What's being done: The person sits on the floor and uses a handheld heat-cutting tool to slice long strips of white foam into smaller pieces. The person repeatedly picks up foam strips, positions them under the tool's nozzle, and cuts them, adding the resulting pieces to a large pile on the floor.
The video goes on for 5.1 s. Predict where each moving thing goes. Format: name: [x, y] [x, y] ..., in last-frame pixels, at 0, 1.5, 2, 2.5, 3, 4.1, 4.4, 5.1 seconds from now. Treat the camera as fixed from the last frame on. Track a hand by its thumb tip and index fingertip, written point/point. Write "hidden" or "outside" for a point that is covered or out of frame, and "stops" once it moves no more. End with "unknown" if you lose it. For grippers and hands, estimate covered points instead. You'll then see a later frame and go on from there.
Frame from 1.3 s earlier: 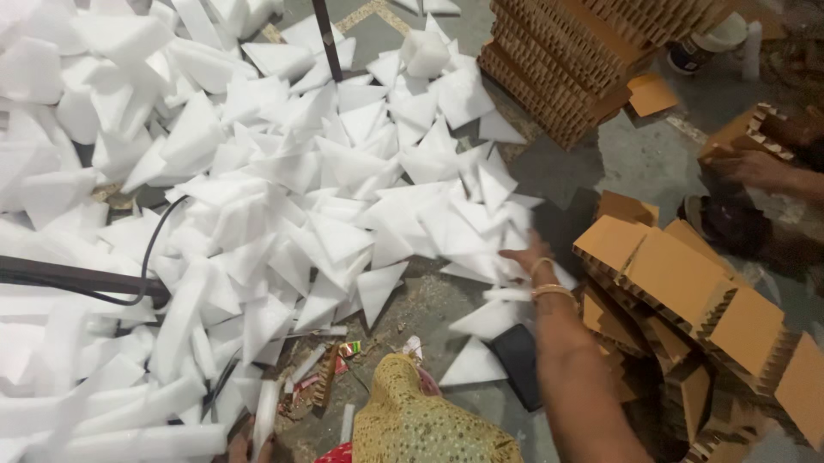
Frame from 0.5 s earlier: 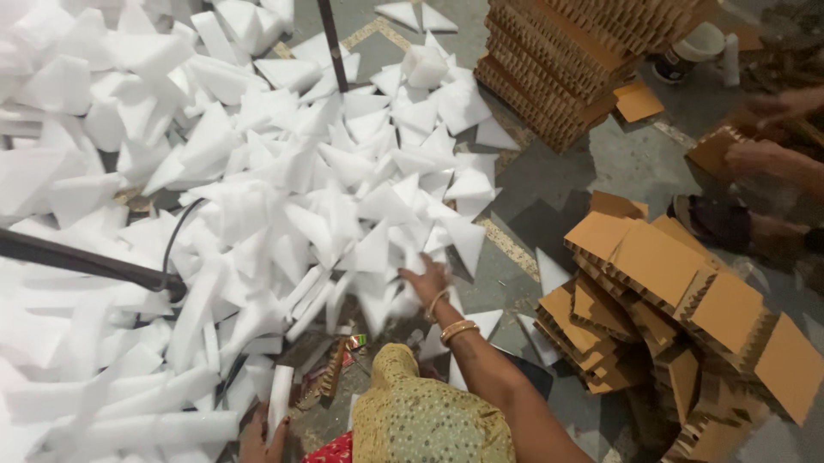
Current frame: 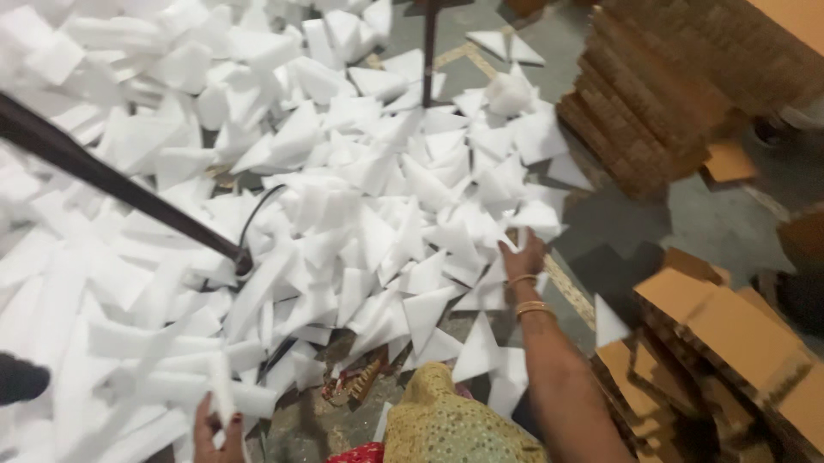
long white foam strip: [223, 390] outside outside outside outside [211, 415] [190, 420] outside
white foam triangle: hidden [248, 394] [243, 415] [244, 420] [248, 431] [206, 361] [195, 358] [228, 434]
left hand: [239, 408]/[206, 387] outside/[74, 445] outside outside outside/[168, 431] [119, 380]/[147, 330] [106, 384]/[128, 330] outside/[136, 431]
right hand: [497, 239]/[529, 223] [288, 386]/[285, 370] [253, 416]/[243, 381] [262, 416]/[234, 377] [266, 427]/[232, 387] [201, 355]/[177, 321] [195, 354]/[166, 317] [241, 422]/[201, 388]

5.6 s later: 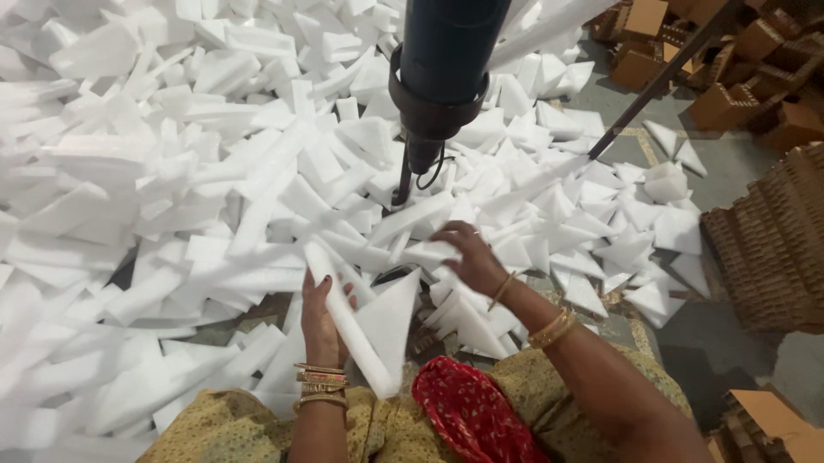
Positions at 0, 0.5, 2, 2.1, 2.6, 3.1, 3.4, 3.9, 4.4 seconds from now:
long white foam strip: [348, 318] [353, 329] [383, 345] [384, 344] [391, 341] [396, 249] [407, 271] [402, 318] [355, 326]
white foam triangle: [389, 322] [397, 342] [418, 357] [419, 356] [425, 356] [436, 279] [441, 288] [434, 329] [395, 326]
white foam triangle: hidden hidden [412, 296] [412, 295] [418, 295] [429, 212] [438, 227] [425, 265] [373, 267]
left hand: [327, 283]/[314, 264] [334, 280]/[337, 258] [372, 287]/[361, 256] [373, 289]/[362, 258] [380, 289]/[367, 256] [376, 186]/[383, 163] [388, 209]/[393, 179] [378, 258]/[381, 232] [328, 270]/[314, 250]
right hand: [441, 265]/[431, 243] [460, 315]/[462, 288] [432, 298]/[418, 265] [431, 299]/[416, 262] [435, 293]/[418, 260] [440, 213]/[424, 179] [453, 220]/[439, 196] [437, 263]/[420, 231] [428, 258]/[416, 236]

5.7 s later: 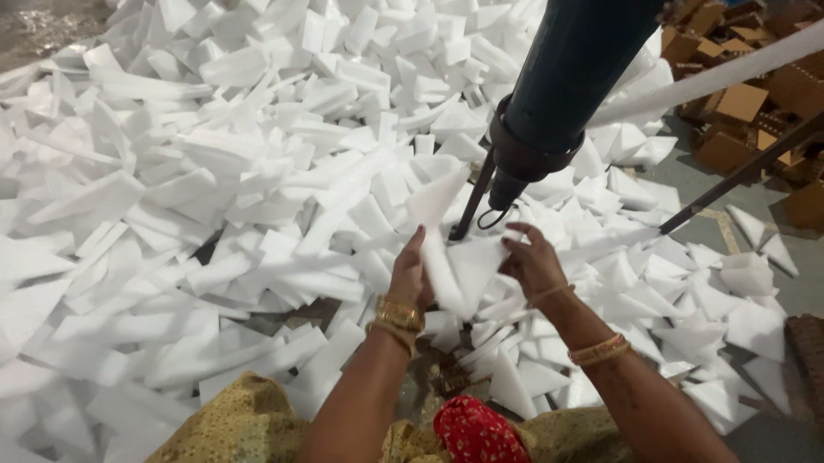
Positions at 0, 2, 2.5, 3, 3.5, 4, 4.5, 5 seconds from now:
long white foam strip: hidden [304, 362] [304, 362] [389, 332] [422, 354] [470, 412] [416, 389] [425, 395]
white foam triangle: hidden hidden [485, 365] [480, 330] [474, 287] [468, 297] [457, 320] [452, 322]
left hand: [419, 232]/[441, 231] [209, 253]/[204, 249] [349, 361]/[328, 332] [424, 302]/[396, 277] [400, 277]/[385, 240] [422, 287]/[415, 255] [400, 276]/[410, 258] [409, 276]/[414, 254]
right hand: [505, 242]/[506, 227] [495, 374]/[485, 343] [502, 405]/[494, 388] [498, 306]/[495, 297] [524, 272]/[522, 257] [473, 302]/[474, 283] [488, 323]/[470, 321] [475, 324]/[460, 289]

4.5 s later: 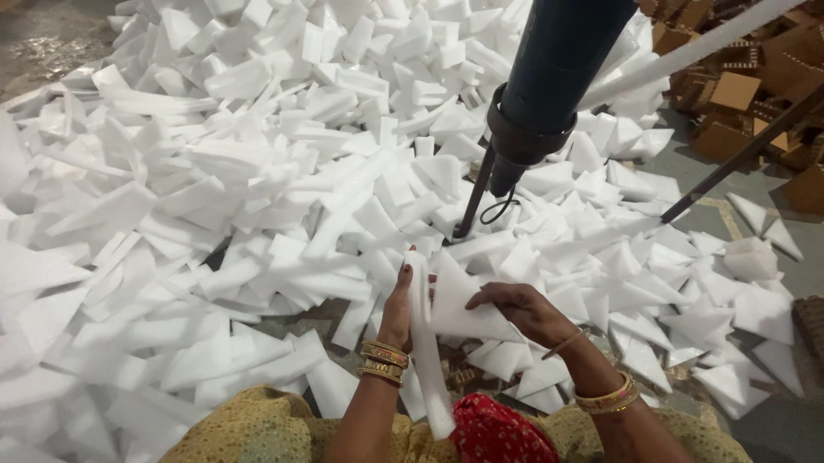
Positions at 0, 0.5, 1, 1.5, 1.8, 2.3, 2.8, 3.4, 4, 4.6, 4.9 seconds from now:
long white foam strip: [426, 347] [435, 341] [435, 338] [476, 305] [501, 236] [468, 312] [463, 342] [433, 341] [407, 340] [414, 339] [407, 337]
white foam triangle: [463, 309] [458, 311] [458, 309] [482, 278] [501, 227] [476, 282] [461, 300] [445, 335] [437, 353] [440, 360] [446, 358]
left hand: [406, 269]/[414, 253] [414, 267]/[418, 248] [412, 268]/[421, 250] [434, 245]/[458, 239] [461, 180]/[481, 178] [431, 246]/[442, 234] [412, 267]/[420, 254] [401, 300]/[417, 300] [389, 288]/[395, 281] [402, 288]/[400, 272] [408, 285]/[404, 267]
right hand: [494, 310]/[476, 309] [481, 312]/[464, 279] [479, 310]/[463, 279] [492, 273]/[479, 249] [508, 215]/[499, 191] [492, 275]/[477, 248] [470, 298]/[458, 264] [459, 329]/[451, 318] [493, 331]/[481, 325] [487, 355]/[486, 329] [499, 355]/[494, 338]

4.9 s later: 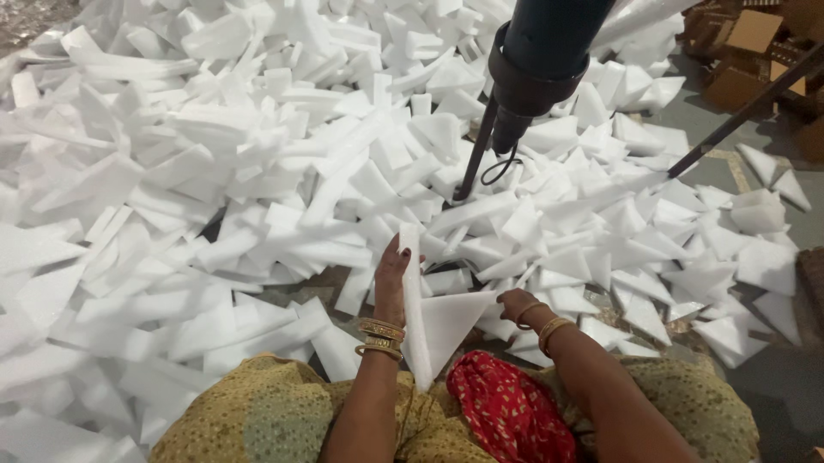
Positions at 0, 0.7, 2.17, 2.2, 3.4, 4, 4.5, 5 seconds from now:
long white foam strip: [413, 309] [421, 309] [430, 309] [430, 309] [485, 212] [459, 310] [461, 316] [460, 320]
white foam triangle: [449, 322] [454, 313] [459, 322] [459, 322] [521, 231] [496, 335] [497, 336] [489, 341]
white foam triangle: hidden [464, 227] [449, 268] [449, 268] [523, 171] [486, 265] [487, 270] [494, 284]
left hand: [408, 250]/[403, 231] [408, 246]/[395, 225] [411, 244]/[406, 222] [411, 244]/[407, 222] [474, 120]/[490, 120] [433, 228]/[458, 217] [440, 237]/[443, 215] [461, 247]/[458, 219]
right hand: [500, 315]/[496, 299] [515, 233]/[507, 216] [468, 269]/[453, 239] [467, 269]/[453, 239] [539, 164]/[519, 140] [500, 259]/[478, 227] [497, 270]/[474, 231] [494, 278]/[477, 219]

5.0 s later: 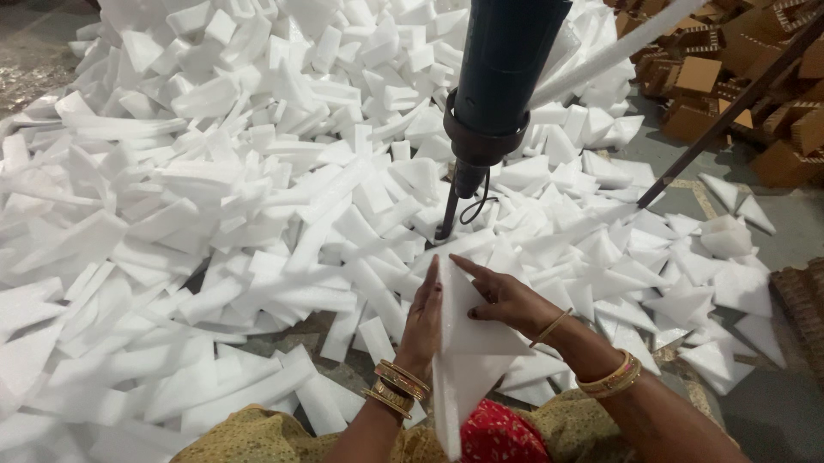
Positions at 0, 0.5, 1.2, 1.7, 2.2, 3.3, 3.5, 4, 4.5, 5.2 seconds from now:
long white foam strip: [445, 360] [289, 318] hidden hidden hidden hidden hidden hidden hidden hidden
white foam triangle: [475, 381] [306, 330] hidden hidden hidden hidden hidden hidden hidden hidden
white foam triangle: [475, 322] [302, 283] hidden hidden hidden hidden hidden hidden hidden hidden
long white foam strip: [391, 365] [391, 365] [391, 365] [391, 365] [411, 348] [421, 387] [419, 367] [408, 359] [392, 434] [433, 402]
white foam triangle: hidden hidden hidden hidden hidden hidden hidden [450, 277] [434, 312] [464, 316]
left hand: [441, 286]/[438, 259] [270, 272]/[262, 259] [253, 267]/[242, 263] [402, 358]/[364, 355] [398, 339]/[377, 326] [401, 304]/[397, 291] [399, 301]/[395, 287] [384, 296]/[391, 292] [410, 297]/[390, 270] [426, 296]/[424, 269]
right hand: [474, 316]/[455, 258] [496, 290]/[493, 276] [495, 368]/[481, 333] [490, 371]/[478, 345] [491, 350]/[489, 342] [479, 359]/[483, 323] [487, 362]/[486, 329] [461, 284]/[461, 265] [423, 325]/[429, 293] [483, 311]/[468, 279]

